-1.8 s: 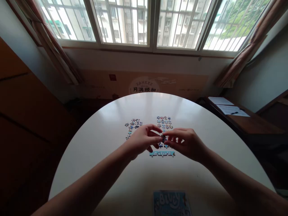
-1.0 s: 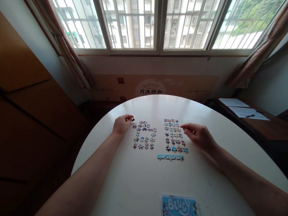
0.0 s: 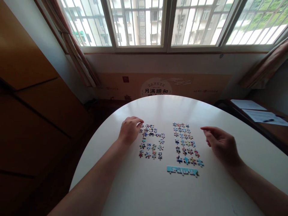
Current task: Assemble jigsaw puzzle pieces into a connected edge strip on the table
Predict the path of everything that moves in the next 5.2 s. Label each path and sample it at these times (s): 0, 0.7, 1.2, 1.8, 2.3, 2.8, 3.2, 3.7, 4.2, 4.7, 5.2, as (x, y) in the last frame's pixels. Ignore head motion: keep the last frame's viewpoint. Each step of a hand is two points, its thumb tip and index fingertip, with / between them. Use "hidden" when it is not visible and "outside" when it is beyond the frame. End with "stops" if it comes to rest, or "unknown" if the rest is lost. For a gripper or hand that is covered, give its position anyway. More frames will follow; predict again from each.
black and white jigsaw piece: (151, 134) (151, 134) hidden hidden (157, 135) (172, 132) (173, 135) (174, 136) (172, 137) (171, 132) (165, 131)
left hand: (141, 123)/(144, 124) (140, 125)/(145, 125) (158, 137)/(162, 135) (157, 133)/(159, 134) (157, 135)/(159, 135) (172, 135)/(169, 132) (173, 139)/(172, 132) (173, 140)/(171, 136) (172, 139)/(168, 136) (172, 138)/(169, 130) (165, 135)/(162, 132)

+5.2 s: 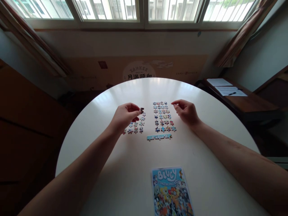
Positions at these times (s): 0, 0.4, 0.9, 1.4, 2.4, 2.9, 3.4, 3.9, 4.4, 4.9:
black and white jigsaw piece: (142, 110) (136, 108) (136, 110) (136, 114) (134, 115) stops
left hand: (142, 113)/(139, 111) (135, 111)/(134, 104) (135, 112)/(137, 109) (137, 113)/(141, 114) (137, 116)/(140, 118) (126, 116)/(125, 121) (120, 124)/(122, 126) (120, 130)/(124, 134) (123, 129)/(121, 133) (124, 126)/(125, 126)

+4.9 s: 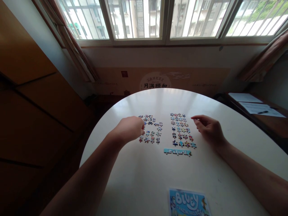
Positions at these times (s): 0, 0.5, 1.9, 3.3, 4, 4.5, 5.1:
left hand: (142, 133)/(142, 133) (146, 133)/(148, 132) (145, 132)/(147, 132) (145, 132)/(147, 131) (142, 132)/(147, 132) (143, 118)/(142, 119) (136, 111)/(137, 112)

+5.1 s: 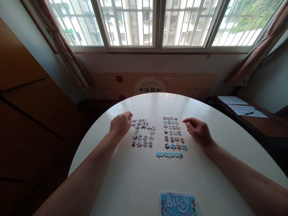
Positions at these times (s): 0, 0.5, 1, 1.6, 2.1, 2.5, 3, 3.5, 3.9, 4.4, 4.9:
left hand: (129, 116)/(131, 117) (130, 115)/(131, 117) (128, 115)/(129, 118) (131, 117)/(131, 118) (136, 118)/(137, 120) (140, 125)/(140, 127) (138, 129)/(130, 135) (135, 132)/(127, 138) (133, 134)/(127, 139) (136, 138)/(130, 140) (133, 136)/(129, 135)
right hand: (186, 123)/(183, 123) (192, 122)/(191, 123) (190, 124)/(189, 124) (189, 122)/(189, 124) (189, 123)/(189, 124) (189, 124)/(188, 124) (190, 120)/(187, 123) (196, 129)/(193, 125) (196, 131)/(193, 128) (196, 129)/(193, 125) (194, 126)/(192, 124)

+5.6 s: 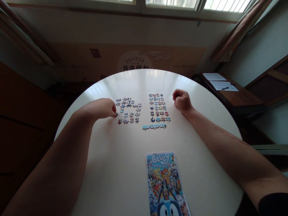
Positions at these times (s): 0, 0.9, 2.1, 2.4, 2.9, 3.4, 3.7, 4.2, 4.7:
dark multicolored jigsaw piece: (116, 115) (111, 118) (133, 109) (110, 105) (113, 116) (114, 117) (115, 118) (116, 118) hidden
left hand: (115, 118)/(114, 115) (108, 123)/(106, 121) (132, 110)/(133, 115) (110, 104)/(111, 107) (114, 114)/(117, 117) (114, 115)/(115, 115) (114, 116)/(115, 116) (116, 117)/(116, 119) (118, 123)/(122, 124)

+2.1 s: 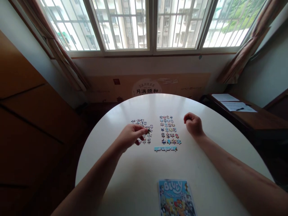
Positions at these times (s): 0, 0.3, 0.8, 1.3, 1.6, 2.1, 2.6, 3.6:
dark multicolored jigsaw piece: (148, 130) (128, 125) (130, 135) (130, 136) (131, 137) (132, 137) hidden hidden
left hand: (147, 131)/(147, 135) (129, 125)/(129, 127) (131, 134)/(132, 136) (131, 134)/(132, 135) (130, 135)/(131, 135) (132, 136)/(132, 138) (134, 142)/(137, 143) (135, 144)/(140, 145)

